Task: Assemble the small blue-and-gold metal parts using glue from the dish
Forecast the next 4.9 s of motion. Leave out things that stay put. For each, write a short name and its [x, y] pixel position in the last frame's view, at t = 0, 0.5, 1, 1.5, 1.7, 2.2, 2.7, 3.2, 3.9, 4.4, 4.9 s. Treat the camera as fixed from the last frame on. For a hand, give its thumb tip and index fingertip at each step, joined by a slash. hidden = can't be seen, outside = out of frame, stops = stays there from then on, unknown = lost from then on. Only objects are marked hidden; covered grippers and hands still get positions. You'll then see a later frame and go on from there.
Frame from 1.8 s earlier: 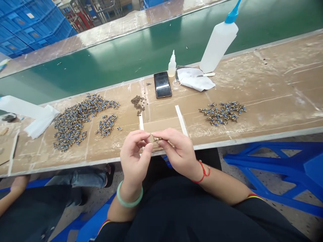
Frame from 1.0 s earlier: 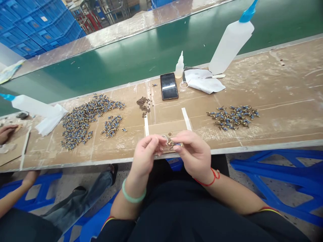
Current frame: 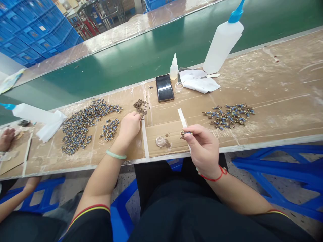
small blue-and-gold metal part: [184, 134] [176, 130] [166, 119] [190, 117] [192, 118] [175, 129] [167, 129] [168, 141] [168, 143] [165, 141] [163, 153]
tiny brown disc: hidden [142, 124] hidden hidden hidden hidden [153, 154] [143, 157] [152, 157] [154, 153] [160, 155]
left hand: [140, 119]/[142, 124] [144, 125]/[140, 127] [164, 142]/[165, 145] [179, 150]/[183, 152] [183, 153]/[188, 155] [192, 167]/[179, 168] [152, 158]/[152, 156] [143, 159]/[144, 158] [154, 160]/[152, 159] [156, 155]/[154, 154] [163, 158]/[160, 156]
right hand: [184, 134]/[181, 131] [175, 129]/[171, 127] [166, 114]/[161, 115] [192, 119]/[183, 114] [194, 120]/[185, 114] [178, 128]/[173, 126] [165, 129]/[163, 129] [165, 140]/[166, 141] [167, 141]/[166, 143] [164, 140]/[163, 142] [163, 155]/[161, 152]

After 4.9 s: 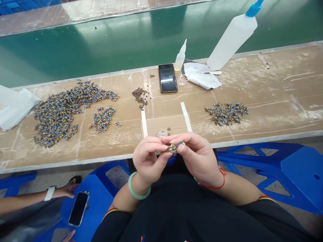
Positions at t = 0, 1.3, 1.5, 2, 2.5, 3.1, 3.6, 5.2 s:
small blue-and-gold metal part: [174, 147] [181, 146] [189, 137] [196, 138] [200, 136] [202, 135] [201, 137] hidden
tiny brown disc: [169, 149] [176, 145] hidden hidden hidden hidden hidden hidden
left hand: [172, 152]/[169, 150] [175, 151]/[178, 143] [180, 155]/[178, 130] [184, 154]/[191, 135] [187, 161]/[186, 130] [188, 166]/[188, 131] [192, 170]/[189, 136] [114, 126]/[117, 126]
right hand: [177, 149]/[171, 145] [183, 145]/[176, 142] [186, 140]/[186, 134] [192, 140]/[196, 133] [202, 136]/[204, 130] [199, 139]/[212, 129] [204, 140]/[212, 133] [193, 134]/[190, 135]

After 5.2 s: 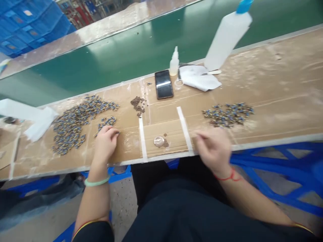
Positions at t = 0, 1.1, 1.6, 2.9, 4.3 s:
small blue-and-gold metal part: hidden [171, 158] [178, 156] [196, 141] [173, 141]
left hand: [117, 133]/[119, 133] [163, 149]/[167, 156] [173, 152]/[170, 158] [194, 167]/[189, 170] [157, 155]/[158, 156]
right hand: [190, 139]/[186, 141] [173, 159]/[172, 163] [175, 158]/[172, 154] [194, 142]/[193, 135] [173, 138]/[170, 138]

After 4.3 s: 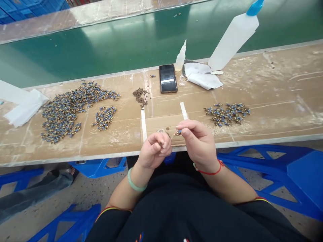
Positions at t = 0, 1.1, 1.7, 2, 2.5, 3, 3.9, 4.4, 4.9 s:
small blue-and-gold metal part: [179, 132] [169, 132] [169, 132] [169, 132] [169, 143] [169, 152] [168, 155] [177, 143] [185, 141]
tiny brown disc: [161, 144] [144, 140] [146, 142] [146, 141] [160, 145] [165, 152] [165, 155] hidden hidden
left hand: [163, 145]/[161, 148] [143, 141]/[145, 141] [144, 142]/[146, 143] [145, 141]/[147, 143] [160, 151]/[160, 147] [163, 158]/[165, 152] [168, 160]/[168, 155] [175, 159]/[169, 131] [181, 160]/[183, 134]
right hand: [180, 129]/[176, 130] [172, 131]/[168, 136] [173, 130]/[169, 136] [173, 129]/[169, 135] [172, 144]/[169, 145] [174, 155]/[168, 155] [174, 155]/[167, 158] [179, 149]/[179, 142] [182, 147]/[187, 143]

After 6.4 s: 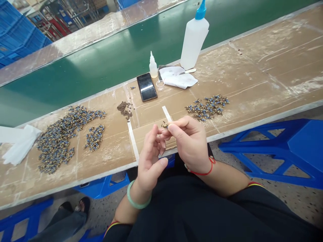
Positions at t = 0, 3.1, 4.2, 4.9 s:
small blue-and-gold metal part: hidden hidden [154, 159] [170, 139]
right hand: [169, 124]/[170, 128] [138, 175]/[127, 174] [150, 163]/[149, 160] [167, 140]/[166, 139]

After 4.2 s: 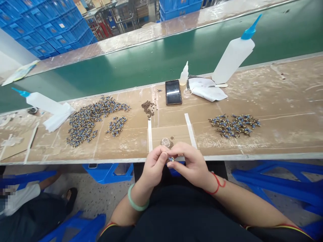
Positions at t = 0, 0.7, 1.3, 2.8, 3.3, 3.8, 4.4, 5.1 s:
small blue-and-gold metal part: [171, 159] [189, 144] [189, 140] [181, 135] [175, 139] [175, 137] [175, 131] [202, 140]
tiny brown disc: hidden hidden hidden hidden hidden [164, 158] [180, 164] hidden
left hand: [167, 152]/[170, 161] [146, 120]/[149, 123] [149, 126]/[152, 129] [198, 170]/[185, 166] [194, 174]/[179, 168] [165, 161]/[163, 158] [182, 163]/[176, 163] [196, 163]/[194, 167]
right hand: [167, 161]/[166, 158] [188, 144]/[185, 143] [187, 141]/[187, 139] [179, 131]/[181, 135] [173, 135]/[175, 138] [176, 136]/[173, 136] [173, 129]/[173, 130] [196, 142]/[199, 140]

